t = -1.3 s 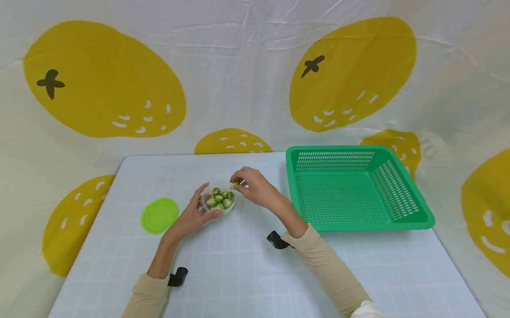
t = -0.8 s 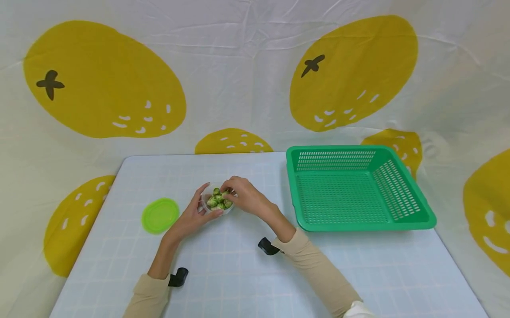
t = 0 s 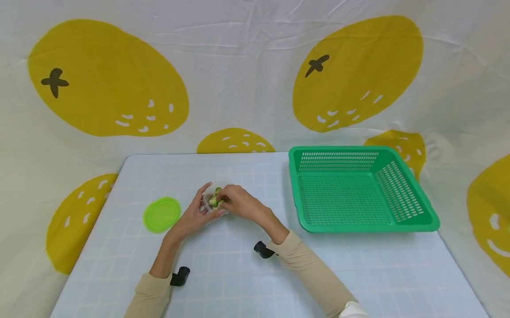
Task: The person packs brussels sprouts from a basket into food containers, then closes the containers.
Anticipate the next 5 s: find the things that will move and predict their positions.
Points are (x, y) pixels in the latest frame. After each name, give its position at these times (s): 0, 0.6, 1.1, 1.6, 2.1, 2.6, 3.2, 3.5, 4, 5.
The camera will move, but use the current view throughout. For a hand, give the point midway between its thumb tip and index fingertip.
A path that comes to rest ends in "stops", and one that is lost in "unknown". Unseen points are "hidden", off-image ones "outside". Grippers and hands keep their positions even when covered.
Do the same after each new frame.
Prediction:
left hand: (214, 197) (214, 197) (213, 197) (214, 196) (215, 197) (213, 196) (196, 199) (186, 201) (163, 205) (138, 221)
right hand: (216, 206) (222, 205) (221, 204) (224, 191) stops

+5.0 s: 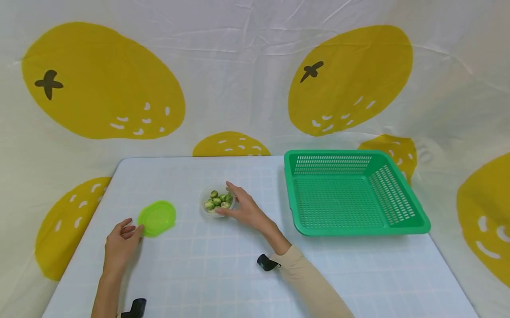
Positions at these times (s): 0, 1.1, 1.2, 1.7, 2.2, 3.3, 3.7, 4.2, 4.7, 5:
lime green container lid: (157, 218) (159, 216) (160, 216) (166, 208) (170, 201) (203, 197) (211, 197) stops
left hand: (132, 224) (140, 225) (140, 224) (146, 216) (153, 209) (184, 201) (191, 199) (195, 198) stops
right hand: (221, 197) (220, 198) (220, 198) (220, 197) (220, 194) (224, 186) (226, 190) (228, 193) stops

